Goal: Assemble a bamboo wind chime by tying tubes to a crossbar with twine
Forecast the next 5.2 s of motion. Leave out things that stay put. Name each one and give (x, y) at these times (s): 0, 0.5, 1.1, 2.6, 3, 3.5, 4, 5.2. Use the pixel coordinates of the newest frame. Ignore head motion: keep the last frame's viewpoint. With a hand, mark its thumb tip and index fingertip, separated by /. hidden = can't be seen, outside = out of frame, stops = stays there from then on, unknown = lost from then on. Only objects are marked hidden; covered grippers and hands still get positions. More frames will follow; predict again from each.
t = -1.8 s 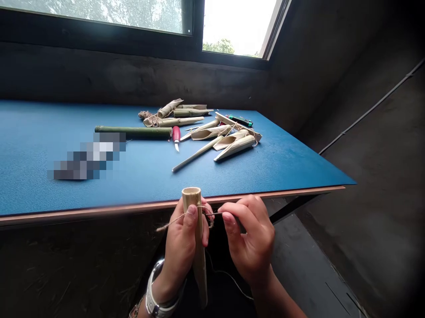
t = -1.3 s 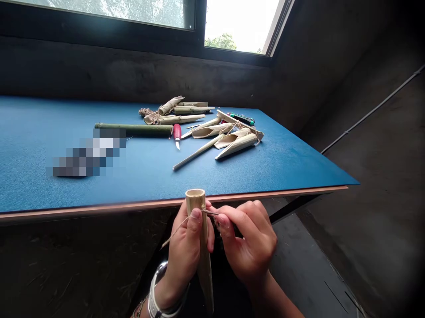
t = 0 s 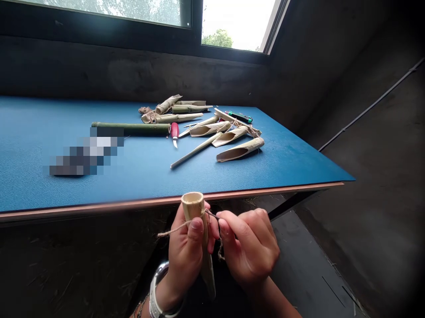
bamboo tube with slanted end: (203, 240) (203, 242) (195, 237) hidden (220, 239) (197, 218) (163, 209) (210, 212)
length of twine: (174, 231) (175, 226) (179, 255) hidden (199, 235) (212, 258) (185, 215) (187, 184)
thin wire threader: (212, 216) (213, 215) (217, 244) (228, 248) (219, 237) (211, 229) (186, 158) (165, 148)
left hand: (199, 217)/(209, 210) (200, 214)/(212, 207) (206, 252)/(211, 230) unknown
right hand: (225, 221)/(219, 216) (224, 220)/(217, 215) (223, 245)/(213, 231) (233, 288)/(234, 224) (221, 280)/(223, 212) (215, 235)/(209, 236) (203, 165)/(201, 175) (219, 192)/(215, 179)

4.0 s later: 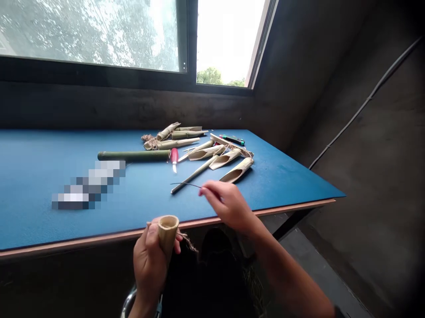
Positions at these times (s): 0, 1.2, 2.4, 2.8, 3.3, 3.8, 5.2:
bamboo tube with slanted end: (167, 237) (213, 238) (196, 187) (204, 144) (236, 159) (353, 193) (295, 197)
length of twine: (189, 242) (189, 211) (241, 181) (188, 85) (312, 102) (408, 33) (315, 171)
thin wire threader: (187, 184) (167, 173) stops
left hand: (154, 221)/(174, 225) (162, 202)/(171, 208) (163, 102)/(167, 107) (150, 61)/(155, 69) unknown
right hand: (204, 191)/(202, 200) (220, 217)/(215, 203) (220, 152)/(220, 155) (280, 126)/(272, 139) outside unknown

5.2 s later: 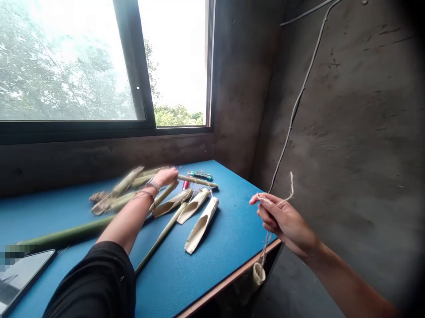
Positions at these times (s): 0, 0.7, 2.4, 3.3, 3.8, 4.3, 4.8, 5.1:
bamboo tube with slanted end: (258, 275) (220, 289) hidden outside (169, 314) outside stops
length of twine: (268, 234) (192, 225) hidden (153, 276) (151, 258) (150, 281) stops
bamboo crossbar with tied tubes: hidden (180, 206) (199, 225) (176, 227) (171, 242) (171, 256) (173, 251) (174, 248)
right hand: (257, 196)/(251, 204) (163, 178)/(162, 180) unknown

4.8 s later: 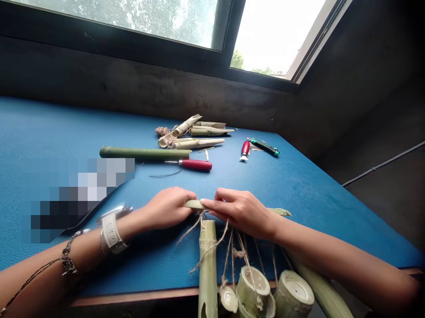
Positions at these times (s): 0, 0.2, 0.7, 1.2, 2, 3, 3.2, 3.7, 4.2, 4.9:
bamboo tube with slanted end: (252, 292) (249, 291) (281, 295) (307, 163) hidden hidden hidden hidden hidden (411, 190)
length of twine: (222, 237) (218, 233) (282, 188) (351, 68) (298, 139) (247, 228) (262, 234) (245, 230) (319, 138) hidden
bamboo crossbar with tied tubes: (229, 208) (230, 206) (268, 154) (333, 24) (299, 120) (255, 189) (252, 191) (256, 190) (255, 190) (262, 148)
left hand: (189, 206)/(190, 214) (192, 207)/(192, 216) (233, 141)/(227, 151) outside/(290, 22) unknown
right hand: (210, 211)/(203, 204) (207, 208)/(204, 200) (264, 133)/(256, 139) outside (323, 85)/(312, 101) (236, 214)/(229, 201) (239, 202)/(237, 207) (232, 200)/(231, 201) (331, 124)/(320, 131) unknown

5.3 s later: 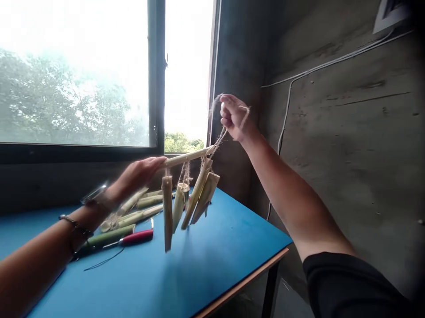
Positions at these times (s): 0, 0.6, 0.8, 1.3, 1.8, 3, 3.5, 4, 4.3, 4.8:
bamboo tube with slanted end: (205, 196) (261, 203) (248, 223) (279, 243) (345, 274) outside outside outside outside outside
length of twine: (221, 137) (258, 128) (259, 156) (299, 182) (321, 208) (239, 296) outside (231, 308) (221, 301) (209, 297)
bamboo crossbar with tied tubes: (187, 168) (205, 169) (204, 169) (196, 158) (195, 158) (211, 243) (209, 246) stops
left hand: (162, 166)/(166, 161) (168, 170)/(171, 166) (174, 170)/(174, 168) (170, 155)/(168, 149) (181, 146)/(175, 147) (182, 270)/(194, 261) (201, 285)/(205, 269) (186, 261)/(182, 267) (193, 253)/(188, 259) (195, 258)/(192, 262)
right hand: (224, 93)/(227, 100) (283, 64)/(286, 76) (263, 99)/(263, 108) (308, 101)/(313, 114) (312, 131)/(314, 135) (209, 259)/(209, 264) (199, 277)/(197, 280) (208, 259)/(197, 258) (204, 259)/(195, 255) (197, 265)/(191, 261)

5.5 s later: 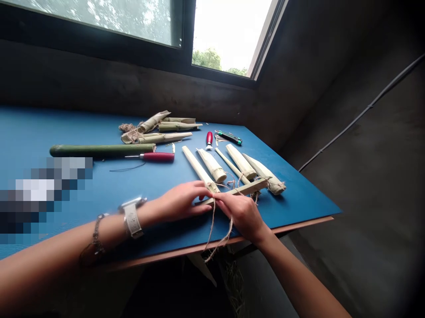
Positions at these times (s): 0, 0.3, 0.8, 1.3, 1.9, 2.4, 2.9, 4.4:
bamboo tube with slanted end: (202, 269) (190, 274) (194, 269) (200, 269) (201, 274) (195, 286) (196, 287) (205, 267)
length of twine: (226, 234) (232, 217) (212, 222) (253, 249) (236, 260) (219, 255) (224, 245) (232, 252)
thin wire threader: (127, 168) (127, 168) (127, 168) (127, 168) (127, 168) (127, 168) (120, 173) (220, 219)
bamboo crossbar with tied tubes: (232, 185) (228, 182) (236, 191) (245, 194) (245, 197) (243, 187) (247, 189) (241, 201)
left hand: (212, 208)/(213, 201) (204, 205)/(208, 201) (201, 205)/(206, 205) (217, 234)/(210, 213) (216, 229)/(211, 220) (209, 223)/(213, 203) (211, 221)/(212, 202) (209, 223)/(211, 211)
right hand: (217, 201)/(209, 196) (228, 188)/(218, 198) (255, 252)/(237, 254) (226, 215)/(206, 212) (204, 244)/(193, 229) (139, 176)/(142, 178) (126, 175)/(131, 173) (236, 223)/(225, 215)

